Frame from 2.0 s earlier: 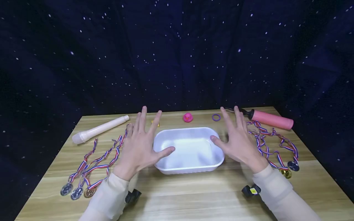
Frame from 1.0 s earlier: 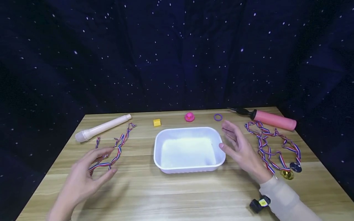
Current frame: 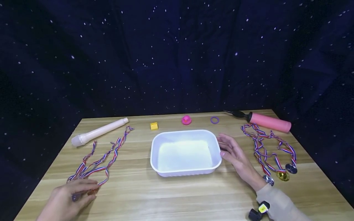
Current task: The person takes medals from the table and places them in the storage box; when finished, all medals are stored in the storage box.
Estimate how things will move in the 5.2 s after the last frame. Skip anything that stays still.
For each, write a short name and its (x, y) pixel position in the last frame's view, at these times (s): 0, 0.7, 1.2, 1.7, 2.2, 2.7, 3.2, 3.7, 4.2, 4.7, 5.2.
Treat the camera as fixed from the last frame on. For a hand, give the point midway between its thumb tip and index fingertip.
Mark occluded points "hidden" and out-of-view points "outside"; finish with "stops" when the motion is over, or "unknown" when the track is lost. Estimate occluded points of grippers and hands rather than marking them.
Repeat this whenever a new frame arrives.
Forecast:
bronze medal with striped ribbon: (93, 192) (107, 188) (108, 188) (107, 186) (108, 178) (111, 157) (106, 117) (100, 79) (126, 65) (160, 90) (169, 128)
left hand: (97, 189) (104, 185) (109, 185) (109, 186) (110, 178) (112, 156) (106, 117) (99, 79) (124, 64) (157, 90) (167, 129)

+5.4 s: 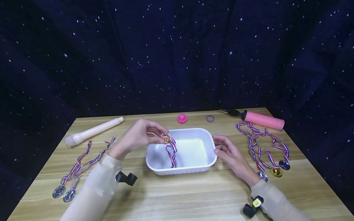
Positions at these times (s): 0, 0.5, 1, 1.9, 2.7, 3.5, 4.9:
bronze medal with striped ribbon: (165, 138) (166, 155) (165, 159) stops
silver medal with striped ribbon: (69, 196) (69, 196) (69, 196) (69, 196) hidden hidden (75, 200)
left hand: (163, 137) (163, 152) (163, 156) (164, 149) (125, 142) (90, 172) (81, 198)

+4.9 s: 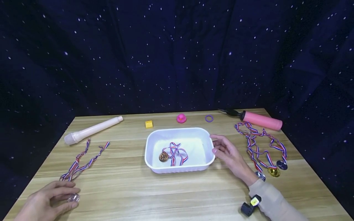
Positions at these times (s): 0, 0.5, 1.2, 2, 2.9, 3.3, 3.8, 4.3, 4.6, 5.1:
silver medal with striped ribbon: (74, 198) (79, 196) (88, 176) (107, 144) (132, 108) (155, 113) (166, 127) (169, 137) (171, 144) (171, 154)
left hand: (80, 196) (81, 195) (92, 176) (110, 144) (133, 109) (153, 115) (165, 127) (167, 136) (168, 143) (169, 151)

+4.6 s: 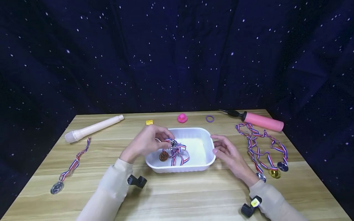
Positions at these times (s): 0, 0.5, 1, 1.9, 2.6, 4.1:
silver medal with striped ribbon: (171, 144) (172, 153) (170, 155) stops
left hand: (169, 143) (169, 150) (168, 151) (160, 130) (111, 133) (69, 176)

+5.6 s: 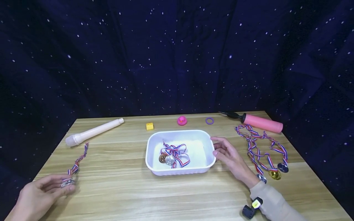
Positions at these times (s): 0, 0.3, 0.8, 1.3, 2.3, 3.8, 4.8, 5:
silver medal with striped ribbon: (68, 183) (72, 178) (82, 157) (104, 132) (165, 122) (177, 159) stops
left hand: (73, 180) (76, 176) (83, 155) (105, 131) (163, 121) (170, 151) (153, 145) (154, 149)

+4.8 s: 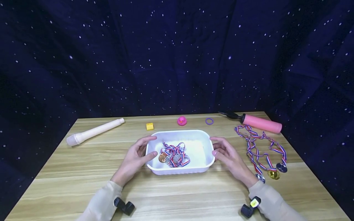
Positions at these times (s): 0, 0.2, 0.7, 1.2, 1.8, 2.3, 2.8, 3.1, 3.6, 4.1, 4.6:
silver medal with striped ribbon: (260, 179) (260, 179) (260, 179) (260, 179) (260, 179) (259, 177) (258, 177) (258, 176) (256, 175) (254, 167) (250, 153)
right hand: (207, 144) (207, 145) (207, 144) (233, 135) (253, 157) (249, 170) (248, 175) (250, 176) (246, 174) (245, 165) (245, 151)

